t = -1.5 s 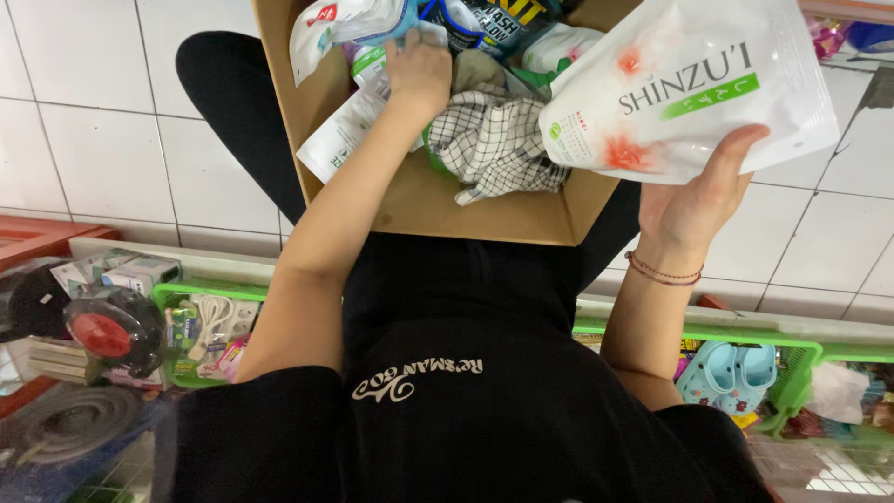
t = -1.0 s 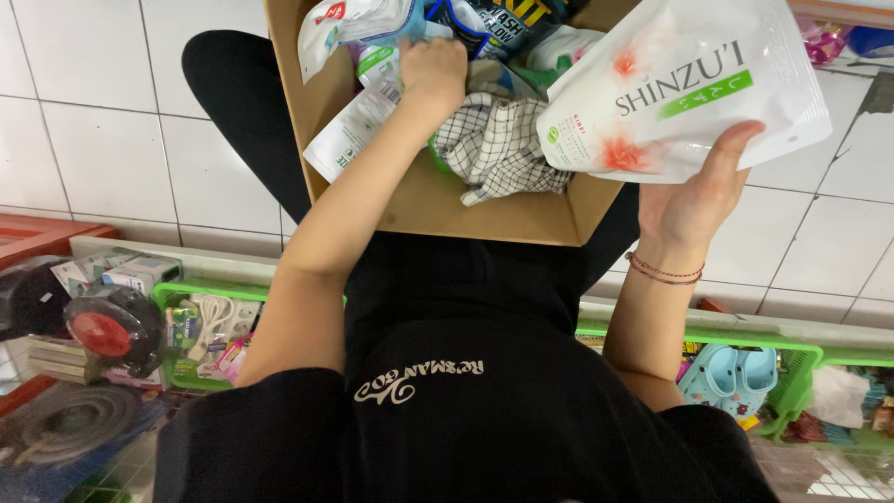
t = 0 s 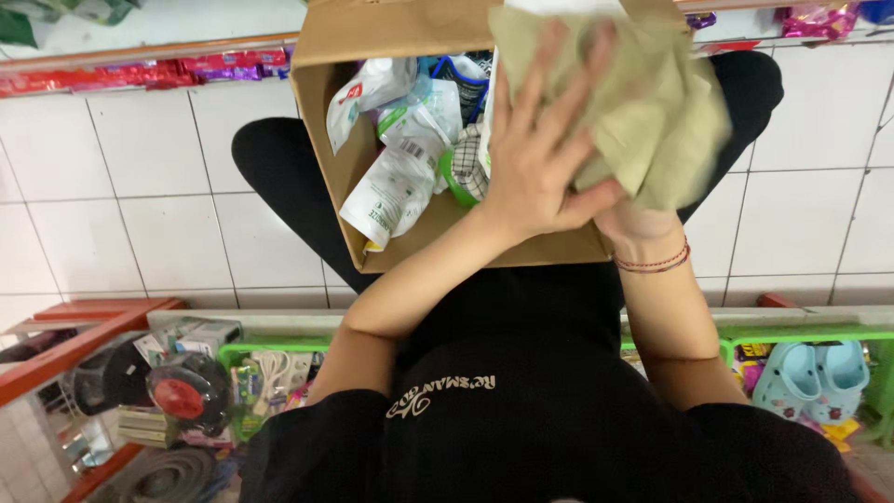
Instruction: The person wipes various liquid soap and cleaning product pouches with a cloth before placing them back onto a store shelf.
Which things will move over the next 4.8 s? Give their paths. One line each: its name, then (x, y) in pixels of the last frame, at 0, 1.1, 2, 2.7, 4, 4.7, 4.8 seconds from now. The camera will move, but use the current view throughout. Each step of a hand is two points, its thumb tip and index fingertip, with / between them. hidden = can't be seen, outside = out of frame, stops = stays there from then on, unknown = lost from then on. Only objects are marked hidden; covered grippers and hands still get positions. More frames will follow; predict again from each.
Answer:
white Shinzu'i soap pouch with red flowers: (559, 42) (734, 89) (657, 114) (629, 66) (721, 99) (749, 130) (745, 133)
olive green cloth: (622, 105) (508, 125) (528, 163) (626, 143) (606, 178) (432, 121) (432, 121)
black and white checkered cloth: (469, 161) (469, 161) (469, 161) (469, 161) (469, 161) (469, 161) (525, 161)
left hand: (614, 159)/(608, 85) (522, 154)/(529, 129) (556, 212)/(552, 159) (603, 227)/(621, 161) (591, 211)/(617, 202) (538, 200)/(562, 138) (525, 208)/(560, 150)
right hand: (644, 123)/(621, 64) (888, 141)/(862, 54) (694, 88)/(728, 39) (687, 117)/(628, 83) (830, 104)/(778, 56) outside/(873, 98) outside/(880, 106)

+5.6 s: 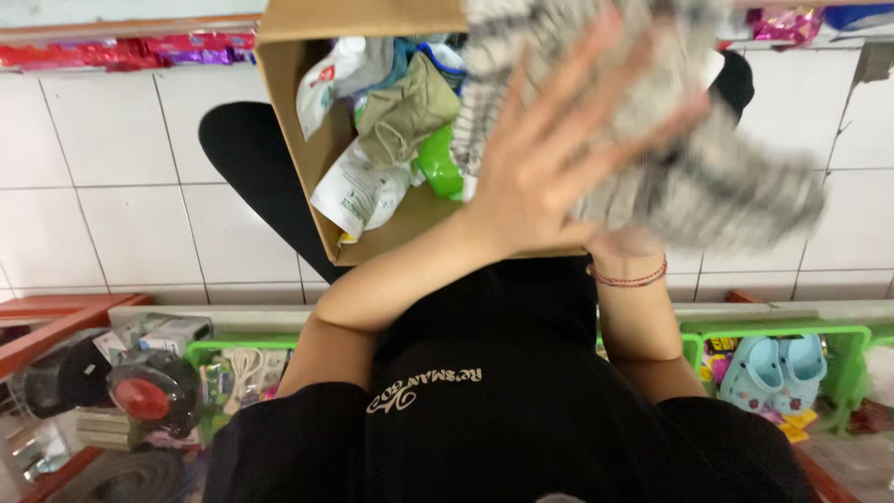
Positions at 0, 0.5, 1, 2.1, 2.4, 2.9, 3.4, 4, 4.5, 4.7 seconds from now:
white Shinzu'i soap pouch with red flowers: hidden hidden (720, 98) (691, 137) (681, 97) (693, 106) (675, 132) (571, 225) (678, 97) (667, 95)
black and white checkered cloth: (636, 140) (635, 128) (527, 171) (569, 199) (547, 151) (553, 171) (576, 132) (672, 144) (534, 191) (486, 169)
left hand: (634, 221)/(666, 115) (620, 207)/(650, 141) (500, 191)/(494, 114) (558, 229)/(563, 195) (570, 204)/(593, 211) (562, 214)/(586, 193) (611, 174)/(605, 72) (605, 160)/(663, 62) (538, 224)/(559, 182) (499, 195)/(507, 141)
right hand: (675, 142)/(636, 95) (692, 107)/(637, 65) outside/(861, 11) (701, 118)/(708, 33) (748, 139)/(704, 59) (716, 158)/(668, 108) (618, 192)/(620, 131) (663, 159)/(600, 119) (822, 98)/(759, 33) (844, 95)/(784, 16)

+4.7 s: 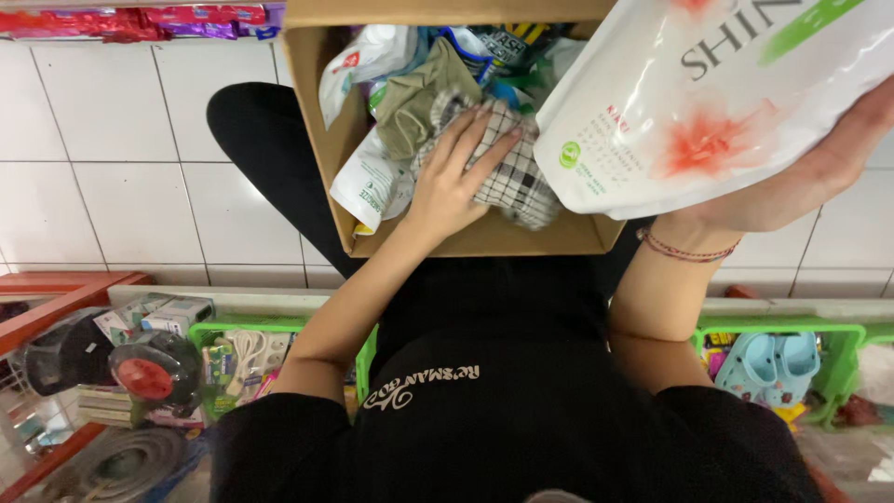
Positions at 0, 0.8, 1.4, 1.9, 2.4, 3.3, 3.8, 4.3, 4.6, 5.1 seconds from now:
white Shinzu'i soap pouch with red flowers: (698, 98) (340, 133) outside outside outside hidden hidden hidden hidden hidden
white and blue Lifebuoy pouch: (366, 63) (366, 63) (366, 63) (366, 63) (366, 63) (366, 63) (366, 63) (397, 66) (412, 96) (537, 177)
left hand: (508, 190)/(521, 135) (345, 163)/(284, 102) outside outside outside outside (399, 138)/(399, 97) (373, 76)/(381, 48) (389, 108)/(400, 77) (526, 202)/(556, 217)
right hand: (889, 109)/(831, 22) (380, 211)/(399, 49) outside outside outside (8, 50)/outside (536, 37)/outside (558, 109)/(553, 79) (485, 133)/(492, 57) (511, 153)/(482, 91)

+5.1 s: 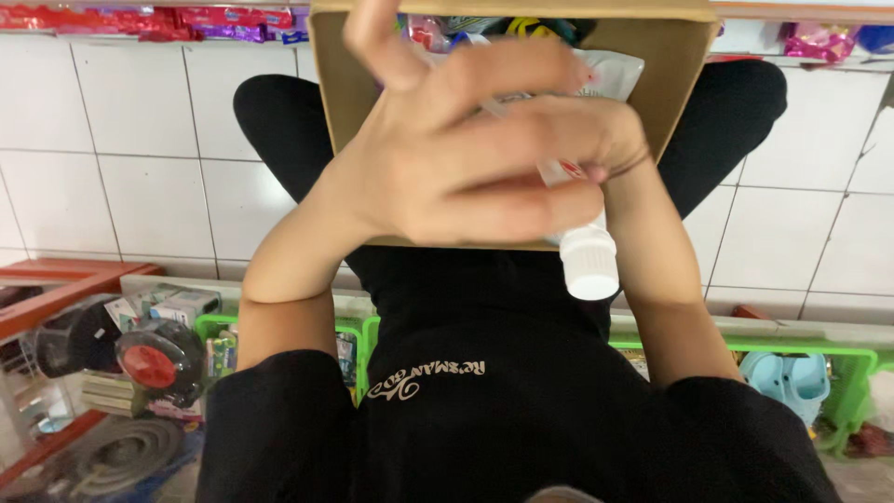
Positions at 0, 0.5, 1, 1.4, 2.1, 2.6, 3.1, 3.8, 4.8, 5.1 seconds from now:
olive green cloth: (445, 90) (445, 90) (445, 90) (445, 90) (445, 90) (445, 90) (445, 90) (445, 90) (430, 126) (443, 136)
black and white checkered cloth: (498, 162) (498, 162) (498, 162) (498, 162) (498, 162) (498, 162) (498, 162) (550, 156) (587, 143) (569, 130)
white and blue Lifebuoy pouch: (552, 161) (622, 98) outside outside outside outside hidden hidden hidden hidden
left hand: (544, 167)/(572, 177) (546, 107)/outside (718, 140)/(765, 11) outside outside outside (637, 99)/(684, 59) (515, 181)/(532, 140) (466, 103)/(469, 100) (450, 159)/(468, 131)
right hand: (528, 138)/(503, 83) (639, 173)/(656, 29) (735, 131)/outside outside outside outside outside (570, 167)/(603, 106) (591, 166)/(578, 134) (548, 139)/(560, 94)

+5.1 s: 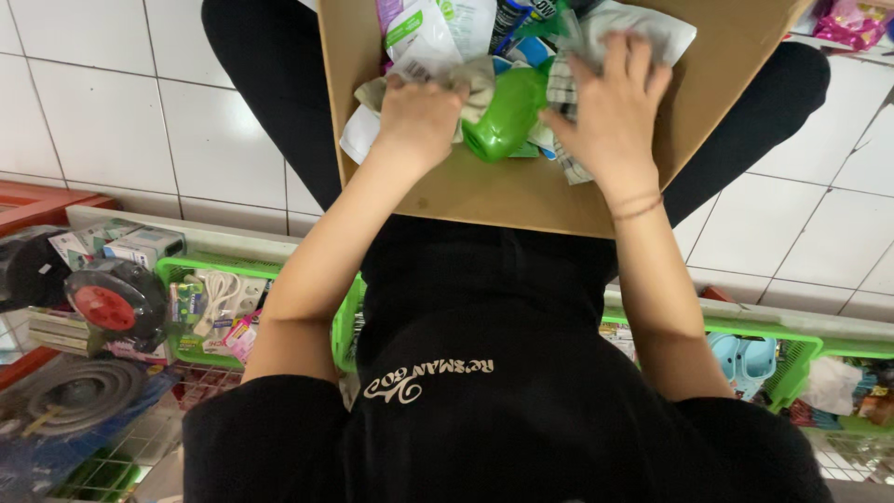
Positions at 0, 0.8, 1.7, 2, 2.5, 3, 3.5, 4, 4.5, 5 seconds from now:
olive green cloth: (433, 92) (329, 103) (368, 26) (429, 14) outside outside (614, 181) (588, 151) (750, 208) hidden
black and white checkered cloth: (580, 105) (547, 189) stops
orange and white Dettol pouch: (363, 133) hidden (602, 53) (610, 89) (632, 102) (641, 84) (806, 42) (783, 65) (745, 23) (692, 67)
left hand: (439, 120)/(461, 89) (351, 159)/(321, 68) (497, 126)/(437, 12) (465, 105)/(443, 38) (603, 63)/outside (617, 26)/outside (533, 185)/(566, 164) (517, 151)/(547, 86) (545, 209)/(572, 194) (639, 130)/(671, 24)
right hand: (552, 109)/(572, 59) (435, 91)/(424, 76) (644, 101)/(632, 29) (733, 113)/(658, 50) (668, 111)/(620, 27) (708, 88)/(634, 6) outside outside (835, 25)/outside (668, 120)/(634, 43)

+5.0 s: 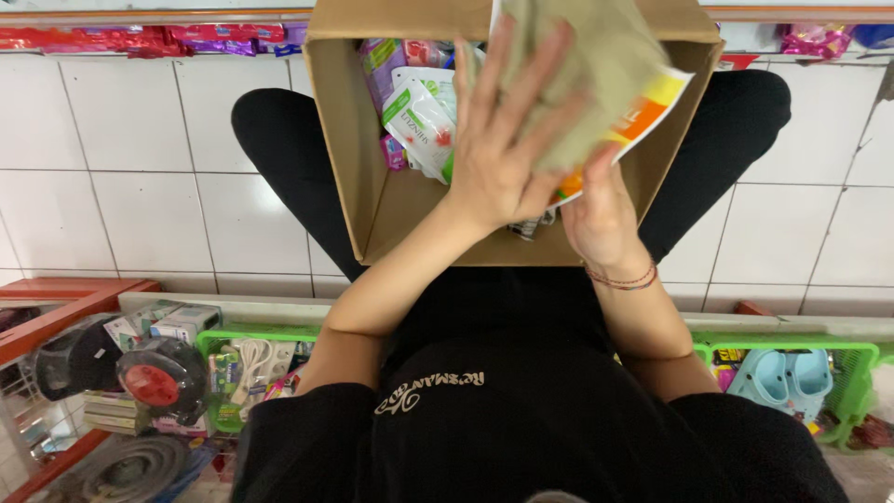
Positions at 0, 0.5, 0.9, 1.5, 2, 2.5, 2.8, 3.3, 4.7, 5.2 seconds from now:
olive green cloth: (580, 77) (606, 112) (643, 109) (499, 115) (552, 117) stops
black and white checkered cloth: (531, 224) (531, 224) (531, 224) (531, 224) (561, 163) (586, 112) (661, 117) (695, 93) (617, 173) (595, 139)
orange and white Dettol pouch: (608, 105) (582, 94) (613, 93) (734, 131) (749, 146) (742, 133) (687, 111) (640, 144) (705, 126) (690, 141)
left hand: (579, 159)/(584, 76) (577, 159)/(600, 98) (574, 174)/(617, 153) (463, 153)/(487, 110) (508, 178)/(559, 159) (525, 143)/(514, 67) (612, 159)/(583, 63) (612, 152)/(618, 86) (581, 236)/(561, 171) (537, 211)/(534, 155)
right hand: (607, 147)/(574, 90) (616, 147)/(583, 96) (697, 107)/(646, 68) (893, 148)/(841, 97) outside/(857, 114) (893, 139)/(833, 90) (724, 149)/(680, 91) (662, 168)/(638, 116) (833, 139)/(806, 97) (833, 128)/(799, 95)

